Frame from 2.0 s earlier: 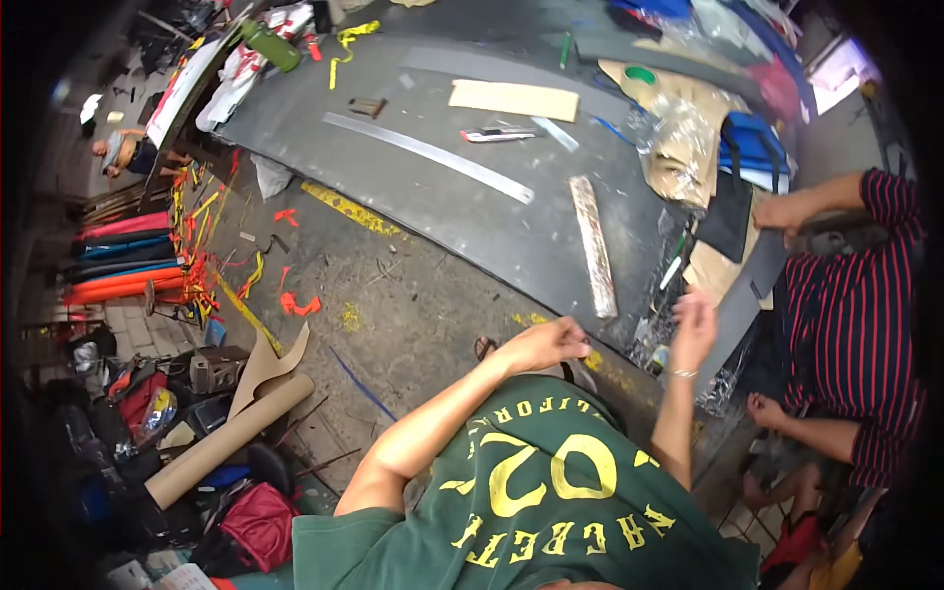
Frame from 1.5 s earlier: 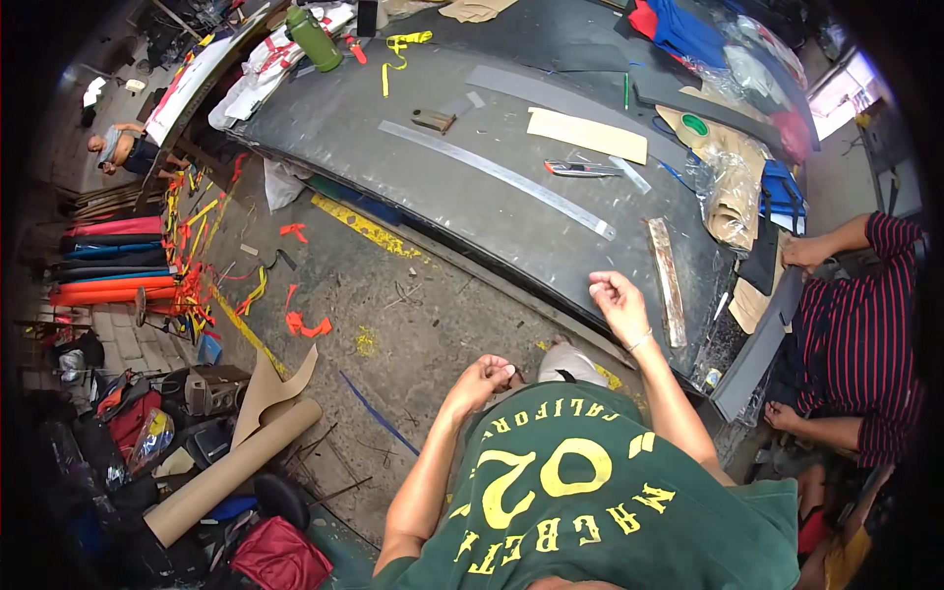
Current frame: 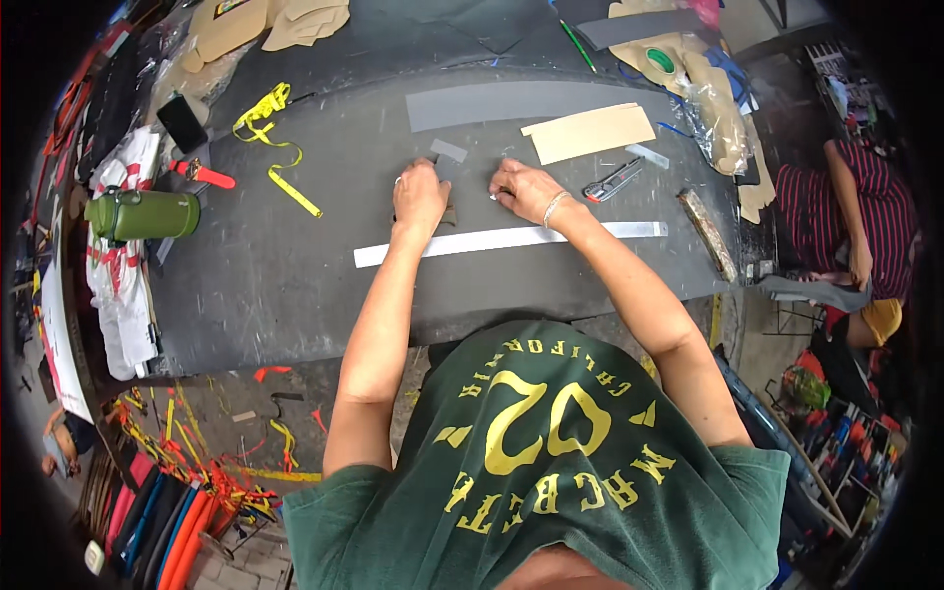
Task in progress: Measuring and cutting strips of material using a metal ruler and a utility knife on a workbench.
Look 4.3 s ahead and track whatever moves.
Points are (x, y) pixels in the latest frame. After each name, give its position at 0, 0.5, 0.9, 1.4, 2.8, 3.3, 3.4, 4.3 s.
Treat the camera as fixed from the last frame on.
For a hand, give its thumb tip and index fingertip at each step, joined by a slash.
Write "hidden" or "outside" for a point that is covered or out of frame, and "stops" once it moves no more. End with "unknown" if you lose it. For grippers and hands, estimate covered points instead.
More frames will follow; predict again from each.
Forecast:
long gray strip: (534, 99) (534, 99) (534, 99) (534, 99) (543, 104) (521, 101) (533, 97) (583, 279)
small gray offcut: (448, 150) (462, 144) (465, 140) (463, 130) (503, 31) stops
left hand: (449, 183)/(436, 172) (456, 153)/(459, 136) (448, 159)/(458, 133) (460, 130)/(448, 109) (456, 117)/(452, 88) (455, 92)/(459, 75) (458, 85)/(466, 67) (444, 275)/(463, 251)
right hand: (504, 195)/(501, 189) (508, 206)/(507, 197) (640, 182)/(641, 176) (629, 232)/(634, 218) (482, 105)/(471, 78) (612, 97)/(604, 88) (642, 102)/(637, 93) (692, 277)/(689, 261)

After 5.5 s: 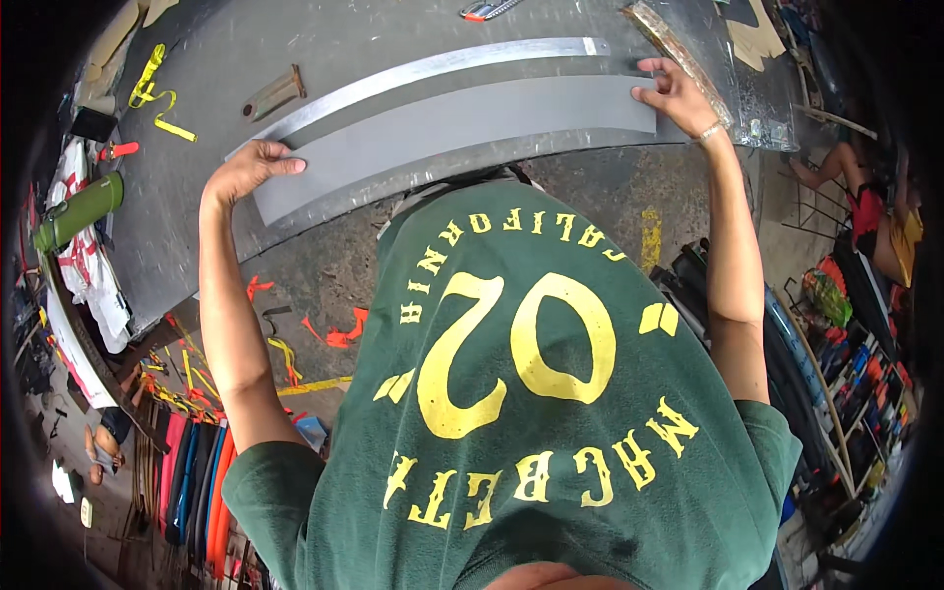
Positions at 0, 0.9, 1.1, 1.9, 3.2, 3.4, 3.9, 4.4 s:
left hand: (306, 170)/(296, 170) (270, 187)/(262, 182) (271, 187)/(261, 181) (276, 185)/(267, 183) (449, 145)/(450, 120) stops
right hand: (640, 92)/(645, 66) (630, 91)/(641, 79) (632, 92)/(644, 80) (645, 92)/(653, 86) (487, 113)/(474, 92) (481, 90)/(470, 70) stops

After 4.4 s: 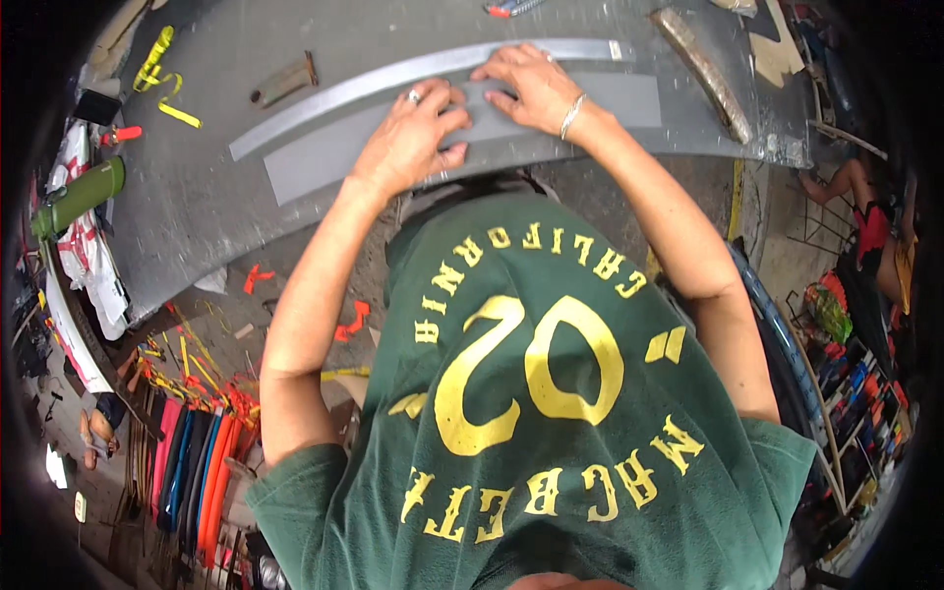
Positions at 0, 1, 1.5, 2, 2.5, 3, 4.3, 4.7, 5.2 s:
long gray strip: (472, 112) (459, 128) stops
beige notched paper template: hidden outside outside outside outside outside outside (462, 77) (470, 124)
left hand: (462, 146)/(466, 122) (401, 167)/(405, 132) (401, 169)/(409, 134) (409, 166)/(409, 131) (414, 170)/(408, 130) (410, 74)/(400, 48) (372, 113)/(338, 71) (412, 153)/(375, 92) (277, 171)/(254, 156)
right hand: (496, 95)/(483, 75) outside outside outside outside outside outside (448, 186)/(489, 165) (658, 108)/(666, 103)

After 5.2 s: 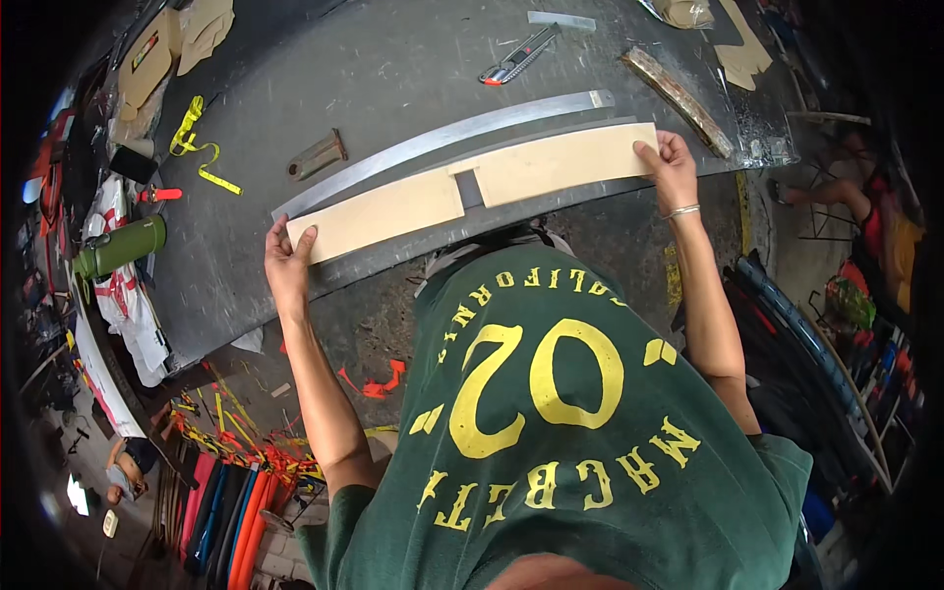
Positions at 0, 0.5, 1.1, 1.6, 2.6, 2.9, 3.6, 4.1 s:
left hand: (315, 228)/(293, 215) (451, 217)/(438, 179) (453, 220)/(444, 179) (452, 218)/(445, 177) (474, 211)/(464, 174) (478, 210)/(467, 172) (449, 217)/(446, 181) (451, 217)/(444, 180)
right hand: (642, 141)/(649, 135) (627, 135)/(635, 130) (629, 132)/(639, 128) (630, 132)/(639, 126) (659, 129)/(664, 126) (661, 126)/(666, 125) (632, 133)/(642, 129) (633, 133)/(643, 128)

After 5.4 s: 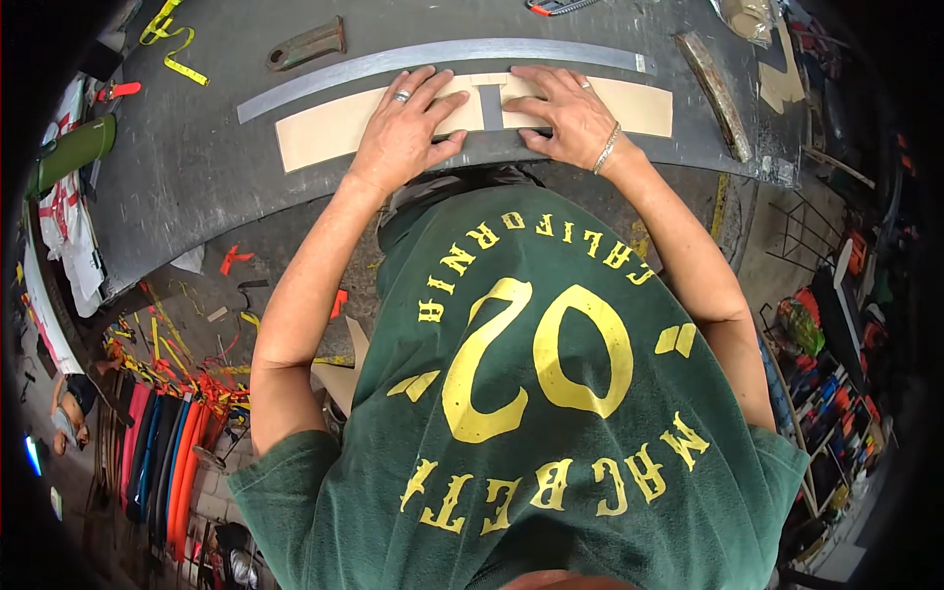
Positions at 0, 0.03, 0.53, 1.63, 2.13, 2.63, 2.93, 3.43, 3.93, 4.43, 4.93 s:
beige notched paper template: (475, 102) (475, 102) (474, 102) (537, 101) (525, 101) (482, 97) (478, 95) (480, 94) (525, 97) stops
short rusty metal weight: (307, 46) (307, 46) (307, 46) (307, 46) (307, 46) (307, 46) (307, 46) (307, 46) (307, 46) (359, 24) (431, 54)
left hand: (466, 133)/(469, 93) (465, 132)/(469, 93) (463, 132)/(464, 94) (426, 137)/(436, 104) (435, 141)/(445, 120) (454, 141)/(467, 119) (455, 143)/(468, 120) (456, 145)/(469, 121) (469, 142)/(469, 115) (409, 66)/(404, 36) (427, 74)/(421, 34)
right hand: (538, 131)/(518, 104) (538, 130)/(518, 103) (533, 127)/(513, 97) (514, 133)/(502, 106) (508, 130)/(496, 103) (507, 129)/(507, 104) (514, 130)/(507, 104) (514, 133)/(507, 108) (493, 118)/(497, 85) (534, 122)/(525, 87) (555, 127)/(551, 88)

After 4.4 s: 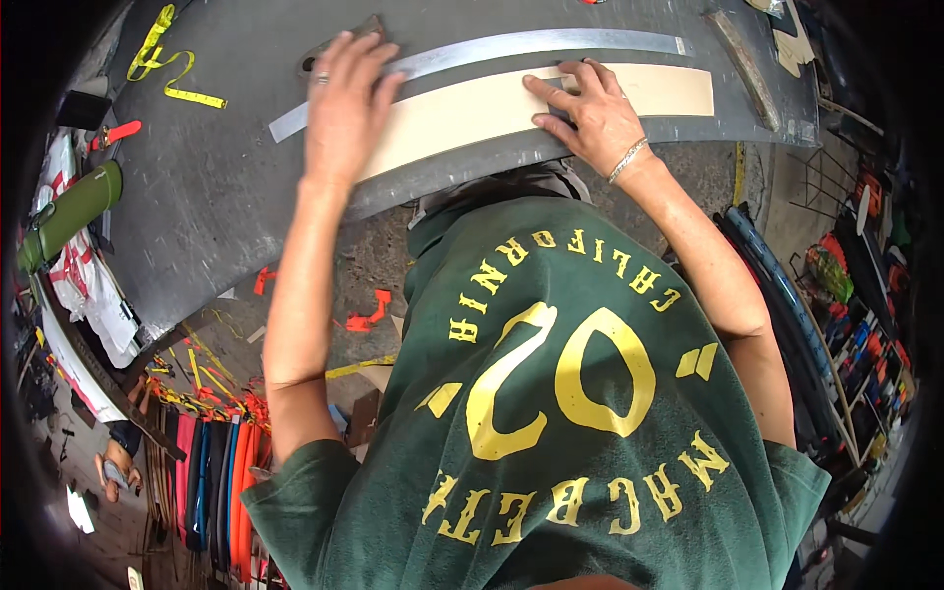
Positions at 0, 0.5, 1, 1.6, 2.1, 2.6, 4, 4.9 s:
short rusty metal weight: (347, 44) (435, 67) (434, 129) (385, 149) stops
long tape-wrapped bar weight: (746, 68) (746, 68) (746, 68) (746, 68) (746, 68) (654, 26) (612, 102) hidden
red and silver utility knife: (642, 0) (642, 0) (642, 0) (642, 0) (642, 0) (642, 0) (461, 4) (431, 57)
left hand: (410, 77)/(398, 47) (431, 84)/(415, 43) (443, 152)/(433, 111) (552, 144)/(552, 92) (497, 116)/(518, 74) (471, 131)/(466, 105) (440, 202)/(434, 188) (398, 321)/(403, 293)
right hand: (549, 114)/(534, 79) (571, 116)/(560, 76) (579, 118)/(569, 79) (572, 123)/(566, 83) (563, 103)/(562, 60) (655, 58)/(670, 28) (436, 5)/outside (515, 48)/(522, 13)

